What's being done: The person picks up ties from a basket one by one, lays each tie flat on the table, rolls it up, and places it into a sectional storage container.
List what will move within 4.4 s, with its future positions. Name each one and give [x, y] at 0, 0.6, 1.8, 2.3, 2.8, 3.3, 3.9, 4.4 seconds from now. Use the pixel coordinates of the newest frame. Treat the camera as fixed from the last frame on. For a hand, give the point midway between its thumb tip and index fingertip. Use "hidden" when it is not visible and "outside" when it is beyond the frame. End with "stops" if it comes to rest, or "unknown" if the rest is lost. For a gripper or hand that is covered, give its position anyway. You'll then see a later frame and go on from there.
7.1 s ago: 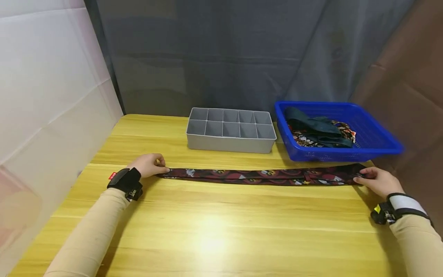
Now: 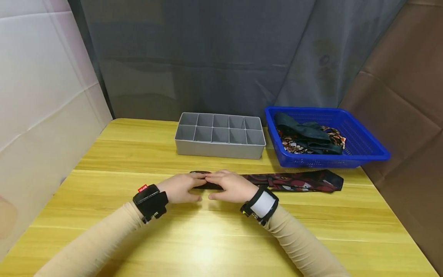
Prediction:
maroon patterned necktie: [269, 182] [268, 182] [253, 182] [260, 181] [266, 181] [260, 181] [232, 178] [219, 178]
left hand: [209, 189] [201, 181] [185, 172] [208, 174] [220, 185] [203, 177] [188, 164] [213, 182]
right hand: [212, 188] [211, 189] [197, 187] [215, 187] [224, 186] [221, 187] [197, 185] [222, 181]

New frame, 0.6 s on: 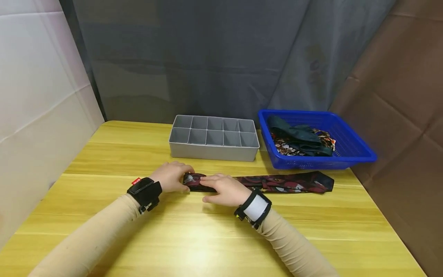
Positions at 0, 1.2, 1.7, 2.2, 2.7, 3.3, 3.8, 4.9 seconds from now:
maroon patterned necktie: [262, 183] [247, 183] [255, 183] [260, 182] [254, 182] [227, 179] [214, 180] [214, 181]
left hand: [196, 183] [179, 174] [203, 176] [215, 187] [198, 179] [183, 167] [208, 184] [208, 183]
right hand: [206, 191] [192, 189] [210, 190] [219, 189] [215, 189] [192, 187] [217, 183] [221, 182]

